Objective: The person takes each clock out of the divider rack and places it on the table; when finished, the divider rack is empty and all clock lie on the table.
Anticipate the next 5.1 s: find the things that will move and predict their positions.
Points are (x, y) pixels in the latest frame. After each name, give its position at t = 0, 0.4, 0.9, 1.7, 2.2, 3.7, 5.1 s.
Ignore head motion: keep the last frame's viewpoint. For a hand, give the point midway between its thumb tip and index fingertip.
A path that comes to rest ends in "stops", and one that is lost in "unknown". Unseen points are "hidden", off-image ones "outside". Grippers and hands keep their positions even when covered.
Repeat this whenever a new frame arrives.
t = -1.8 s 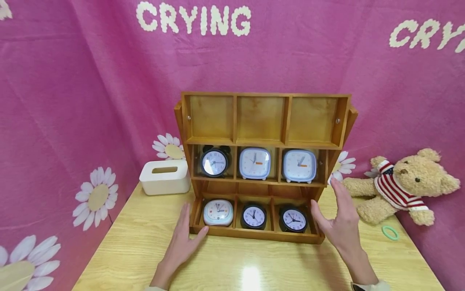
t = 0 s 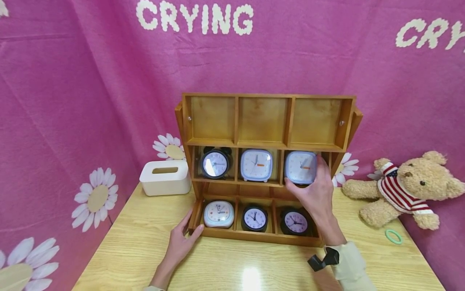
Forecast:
light blue square alarm clock: (301, 167) (303, 170) (316, 185) (348, 207) (337, 200) (335, 195) (333, 197)
right hand: (302, 166) (304, 169) (318, 183) (347, 204) (334, 197) (333, 194) (319, 186)

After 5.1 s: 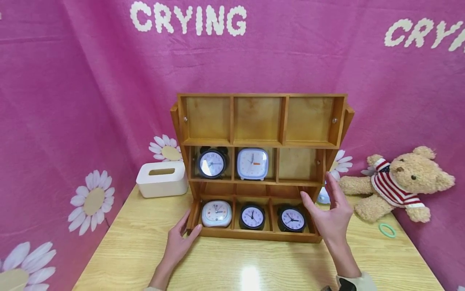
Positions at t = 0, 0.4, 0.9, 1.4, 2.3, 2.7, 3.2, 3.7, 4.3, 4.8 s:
light blue square alarm clock: (253, 164) (253, 164) (253, 164) (252, 164) (251, 163) (252, 164) (253, 166) (269, 177) (301, 203) (328, 217)
right hand: (314, 183) (280, 176) (258, 164) (255, 162) (252, 161) (254, 162) (256, 165) (271, 175) (303, 199) (328, 213)

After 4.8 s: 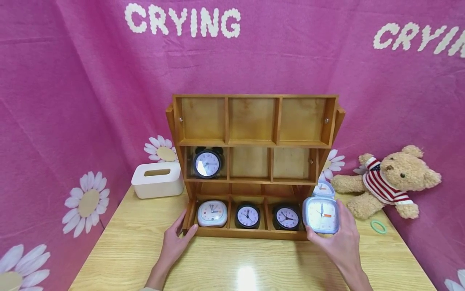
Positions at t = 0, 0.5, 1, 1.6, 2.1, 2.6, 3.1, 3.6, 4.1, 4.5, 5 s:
light blue square alarm clock: (321, 215) (335, 215) stops
right hand: (322, 211) (336, 211) (332, 213) (332, 213) (334, 212) (342, 203) (329, 194) (304, 187) (267, 181) (243, 179) (228, 177)

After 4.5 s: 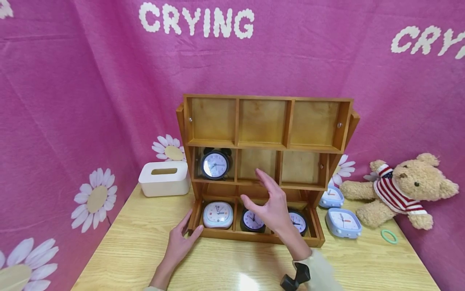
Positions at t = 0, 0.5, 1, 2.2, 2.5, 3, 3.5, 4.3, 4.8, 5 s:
black twin-bell alarm clock: (215, 165) (215, 165) (215, 165) (215, 166) (216, 168) (224, 181) (256, 201) (321, 233) (360, 258) (372, 264)
right hand: (252, 181) (236, 179) (225, 171) (218, 164) (219, 168) (226, 181) (258, 199) (322, 229) (358, 252) (370, 259)

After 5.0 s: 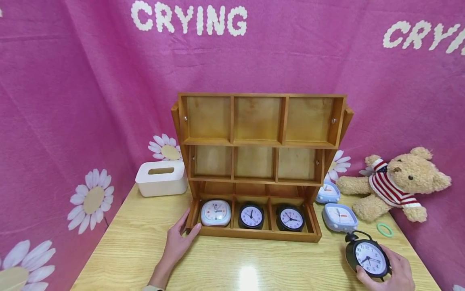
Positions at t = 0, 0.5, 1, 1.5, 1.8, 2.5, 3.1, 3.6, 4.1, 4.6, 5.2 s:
left hand: (199, 213) (199, 213) (199, 213) (200, 213) (200, 213) (200, 212) (220, 209) (223, 210) (223, 210) (224, 209) (221, 204)
right hand: (366, 252) (376, 255) (377, 249) (350, 231) (326, 226) (312, 220) stops

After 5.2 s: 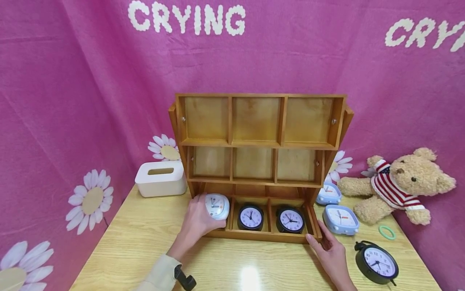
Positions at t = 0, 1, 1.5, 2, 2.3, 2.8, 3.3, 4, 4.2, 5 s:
white and pale blue oval clock: (215, 207) (185, 211) (173, 209) (169, 211) stops
left hand: (220, 205) (191, 210) (179, 208) (175, 210) (176, 210) (176, 210) (175, 208) (188, 200) (195, 200) (233, 209)

